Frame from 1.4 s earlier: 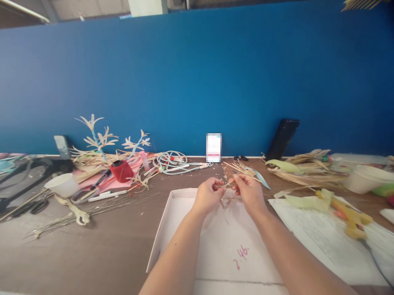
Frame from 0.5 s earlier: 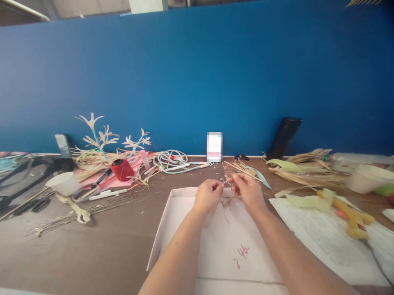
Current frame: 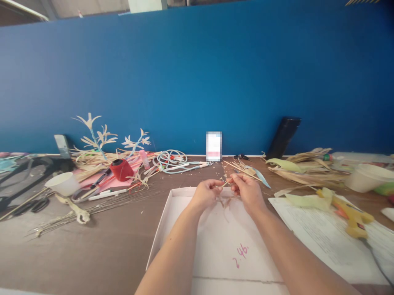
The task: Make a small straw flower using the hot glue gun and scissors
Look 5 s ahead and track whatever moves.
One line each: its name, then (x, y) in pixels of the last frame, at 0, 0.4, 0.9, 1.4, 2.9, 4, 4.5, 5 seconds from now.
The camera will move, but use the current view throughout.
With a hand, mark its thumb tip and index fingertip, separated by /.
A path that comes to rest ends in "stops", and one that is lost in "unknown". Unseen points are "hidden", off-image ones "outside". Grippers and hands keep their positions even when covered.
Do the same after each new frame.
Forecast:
right hand: (232, 174)/(230, 178) (232, 175)/(231, 177) (228, 176)/(226, 179) (227, 178)/(224, 177) (233, 172)/(233, 175) (225, 179)/(226, 182) stops

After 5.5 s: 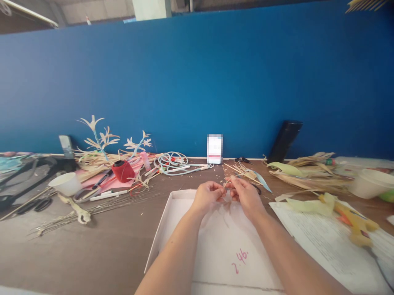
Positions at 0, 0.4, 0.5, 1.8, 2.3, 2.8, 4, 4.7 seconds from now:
left hand: (225, 189)/(224, 191) (225, 191)/(224, 192) (225, 192)/(224, 193) (224, 193)/(223, 194) (224, 193)/(223, 194) (225, 193)/(223, 193) (227, 196)/(226, 194) (226, 197)/(227, 194)
right hand: (232, 176)/(226, 179) (229, 179)/(227, 185) (228, 179)/(227, 185) (228, 180)/(225, 183) (226, 182)/(225, 186) (224, 183)/(225, 183) (229, 180)/(229, 181) (228, 180)/(230, 181)

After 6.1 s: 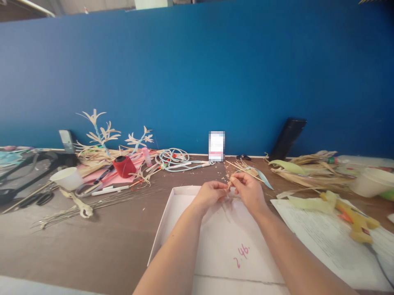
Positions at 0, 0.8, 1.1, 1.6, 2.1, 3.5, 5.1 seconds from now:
right hand: (232, 176)/(232, 176) (231, 176)/(231, 176) (233, 176)/(232, 177) (231, 175)/(232, 176) (231, 175)/(233, 175) (248, 175)/(249, 168) unknown

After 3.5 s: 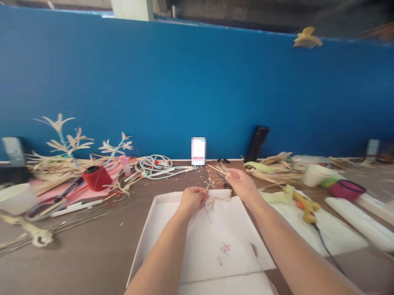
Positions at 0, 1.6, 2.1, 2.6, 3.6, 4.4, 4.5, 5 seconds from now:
yellow hot glue gun: (306, 206) hidden (255, 184) (247, 187) (231, 191) stops

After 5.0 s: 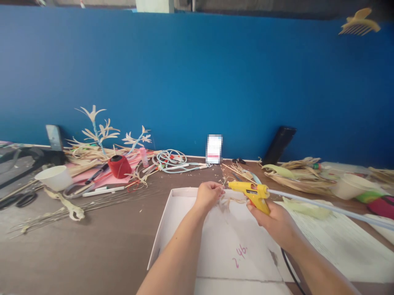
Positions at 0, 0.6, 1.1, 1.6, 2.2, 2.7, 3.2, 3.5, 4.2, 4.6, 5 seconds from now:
thin straw flower stem: (223, 184) (224, 186) (224, 187) (224, 187) (224, 187) (224, 186) (224, 184) (224, 186) (223, 185) (210, 172) (213, 176)
yellow hot glue gun: (254, 193) (256, 192) (257, 191) (257, 191) (256, 193) (260, 192) (313, 200) (312, 206) (309, 211) stops
left hand: (223, 188)/(224, 191) (224, 189)/(225, 191) (224, 189)/(225, 192) (224, 189)/(225, 192) (224, 189)/(225, 192) (224, 189)/(225, 192) (223, 189)/(225, 191) (223, 189)/(225, 192) (222, 189)/(224, 190) (210, 176)/(212, 177) (214, 179)/(215, 181)
right hand: (251, 203)/(250, 206) (252, 203)/(254, 210) (253, 202)/(257, 214) (253, 202)/(258, 215) (253, 205)/(255, 211) (256, 204)/(257, 209) (305, 208)/(308, 207) (309, 215)/(312, 210) (287, 188)/(285, 190) (214, 175)/(211, 174) (219, 168)/(214, 169)

